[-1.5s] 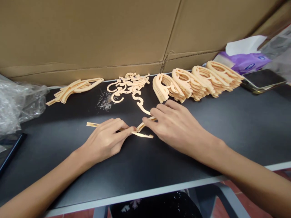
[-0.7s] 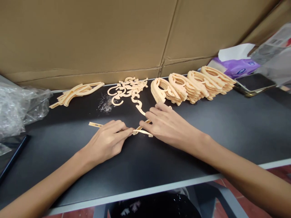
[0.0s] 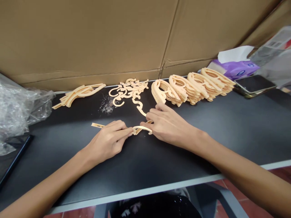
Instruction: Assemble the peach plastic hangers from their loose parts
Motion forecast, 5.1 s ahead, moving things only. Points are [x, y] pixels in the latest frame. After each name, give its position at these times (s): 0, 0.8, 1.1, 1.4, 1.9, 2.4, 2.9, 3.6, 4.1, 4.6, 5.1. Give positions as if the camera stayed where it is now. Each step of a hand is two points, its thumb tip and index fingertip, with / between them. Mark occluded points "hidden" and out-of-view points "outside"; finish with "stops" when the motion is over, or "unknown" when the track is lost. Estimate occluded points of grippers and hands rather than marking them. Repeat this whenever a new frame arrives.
peach plastic folding hanger: [135, 131] [129, 125] [131, 127] [131, 127] [132, 108] [130, 108] [129, 116] stops
left hand: [130, 133]/[135, 133] [127, 127]/[130, 128] [128, 128]/[131, 131] [128, 129]/[130, 131] [123, 124]/[124, 116] [120, 123]/[122, 118] [120, 125]/[122, 122] [144, 157]/[144, 134] [143, 157]/[144, 133] [143, 156]/[144, 133] [139, 149]/[141, 127]
right hand: [147, 123]/[145, 125] [143, 124]/[148, 128] [143, 126]/[148, 129] [143, 126]/[148, 129] [141, 117]/[139, 118] [143, 117]/[140, 118] [139, 124]/[140, 126] [142, 129]/[140, 130] [156, 162]/[148, 149] [154, 159]/[148, 150] [140, 113]/[137, 113]

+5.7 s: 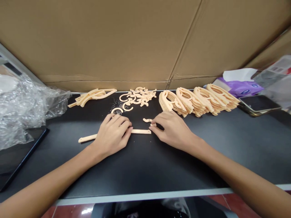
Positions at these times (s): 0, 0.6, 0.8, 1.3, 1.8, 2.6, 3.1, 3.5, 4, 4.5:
peach plastic folding hanger: [116, 123] [115, 122] [113, 122] [111, 124] [111, 127] [109, 129] [109, 128] [112, 125] [116, 119] [124, 120]
small curved peach hanger clip: [151, 122] [151, 121] [152, 124] [147, 133] [147, 138] [145, 138] [144, 137] [145, 135] hidden hidden
left hand: [133, 128]/[131, 129] [138, 136]/[140, 135] [138, 135]/[138, 136] [137, 135]/[137, 137] [138, 136]/[139, 139] [138, 137]/[139, 140] [137, 137]/[138, 141] [137, 136]/[140, 137] [128, 129]/[132, 125] [120, 121]/[119, 121]
right hand: [152, 125]/[153, 128] [157, 121]/[154, 125] [156, 122]/[154, 126] [147, 134]/[154, 141] [148, 137]/[157, 144] [149, 138]/[154, 142] [154, 139]/[154, 143] [149, 136]/[155, 140] [156, 128]/[163, 134] [159, 127]/[166, 135]

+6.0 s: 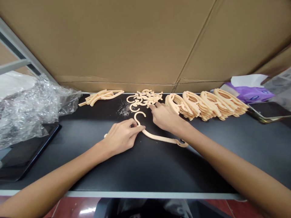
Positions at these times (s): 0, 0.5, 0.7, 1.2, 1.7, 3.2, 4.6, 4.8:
peach plastic folding hanger: [141, 128] [143, 130] [145, 130] [149, 127] [148, 127] [174, 127] [183, 128] [180, 127]
small curved peach hanger clip: [184, 144] [201, 136] [202, 134] [192, 139] [199, 133] [223, 133] [229, 131] [224, 126]
small curved peach hanger clip: hidden [152, 105] [153, 107] [166, 100] [143, 119] [140, 127] [140, 134] [140, 136]
left hand: [136, 130]/[144, 129] [136, 136]/[146, 130] [136, 138]/[148, 131] [143, 134]/[149, 128] [140, 127]/[141, 119] [136, 127]/[140, 127] [141, 132]/[142, 134] [141, 133]/[142, 136]
right hand: [156, 111]/[152, 108] [155, 113]/[152, 110] [156, 112]/[153, 111] [167, 101]/[165, 103] [147, 120]/[149, 119] [150, 137]/[152, 140] [155, 135]/[154, 138] [156, 135]/[155, 140]

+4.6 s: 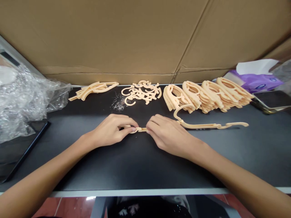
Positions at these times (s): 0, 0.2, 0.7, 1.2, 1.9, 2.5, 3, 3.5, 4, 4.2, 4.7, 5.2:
peach plastic folding hanger: [181, 122] [178, 121] [176, 121] [176, 121] [175, 121] [174, 121] [174, 121] [174, 121] [175, 122] [177, 122] [176, 123] [171, 130]
small curved peach hanger clip: [233, 124] [227, 119] [225, 117] [223, 115] [222, 114] [219, 112] [218, 110] [218, 110] [221, 114] [230, 123] [234, 126] [240, 154]
small curved peach hanger clip: [135, 130] [135, 131] [133, 134] [132, 134] [133, 135] [130, 137] [132, 136] [132, 136] [133, 135] [135, 133] [133, 129] [135, 132]
left hand: [136, 128]/[138, 130] [136, 129]/[137, 132] [135, 131]/[135, 133] [135, 133]/[136, 135] [135, 132]/[136, 134] [133, 134]/[134, 138] [135, 133]/[135, 136] [133, 135]/[132, 138] [132, 132]/[131, 137] [133, 131]/[131, 136] [133, 128]/[133, 129] [137, 132]/[138, 131]
right hand: [151, 130]/[151, 133] [152, 130]/[151, 135] [150, 131]/[150, 137] [151, 132]/[149, 138] [150, 132]/[149, 139] [149, 132]/[149, 139] [149, 134]/[149, 139] [148, 134]/[149, 140] [147, 133]/[149, 139] [148, 132]/[150, 138] [148, 130]/[148, 136] [141, 133]/[144, 137]

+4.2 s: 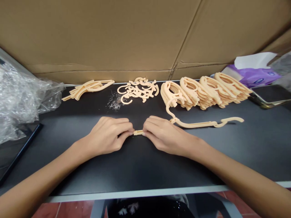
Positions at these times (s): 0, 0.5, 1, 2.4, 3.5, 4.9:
peach plastic folding hanger: [175, 121] [174, 121] [169, 128] [142, 116] [145, 126] [140, 121]
small curved peach hanger clip: [229, 120] [233, 123] [238, 152] [196, 111] [183, 122] [170, 130]
small curved peach hanger clip: [132, 133] [130, 129] [132, 131] [85, 149] [87, 123] [84, 111]
left hand: [129, 131]/[128, 136] [129, 128]/[129, 128] [133, 132]/[135, 131] [116, 137]/[114, 138] [125, 138]/[123, 139] [117, 125]/[113, 122]
right hand: [145, 131]/[147, 138] [145, 129]/[146, 135] [138, 133]/[141, 136] [155, 124]/[163, 125] [173, 144]/[182, 140] [167, 135]/[161, 131]

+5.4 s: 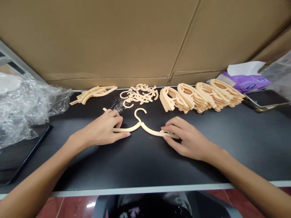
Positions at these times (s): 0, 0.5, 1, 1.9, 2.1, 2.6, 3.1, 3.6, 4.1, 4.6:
peach plastic folding hanger: [141, 124] [141, 123] [141, 124] [140, 129] [140, 133] [139, 134] [139, 139] [139, 143] [142, 139] [144, 132]
small curved peach hanger clip: [170, 131] [170, 132] [169, 131] [167, 134] [166, 134] [165, 136] [164, 137] [158, 139] [157, 139] [151, 137]
small curved peach hanger clip: [106, 111] [101, 131] hidden hidden [121, 113] [126, 114] [132, 116] [150, 127] [151, 129] [153, 129]
left hand: [130, 134]/[117, 132] [115, 110]/[107, 116] [132, 128]/[132, 127] [126, 129]/[129, 130] [127, 131]/[133, 131] [126, 127]/[133, 122] [132, 129]/[137, 122] [144, 156]/[150, 134] [135, 149]/[148, 142] [132, 140]/[145, 130]
right hand: [167, 135]/[161, 133] [167, 135]/[161, 133] [167, 135]/[161, 133] [170, 138]/[160, 136] [171, 138]/[160, 137] [171, 139]/[160, 138] [171, 139]/[159, 139] [167, 139]/[154, 135] [162, 145]/[153, 129] [163, 146]/[159, 131]

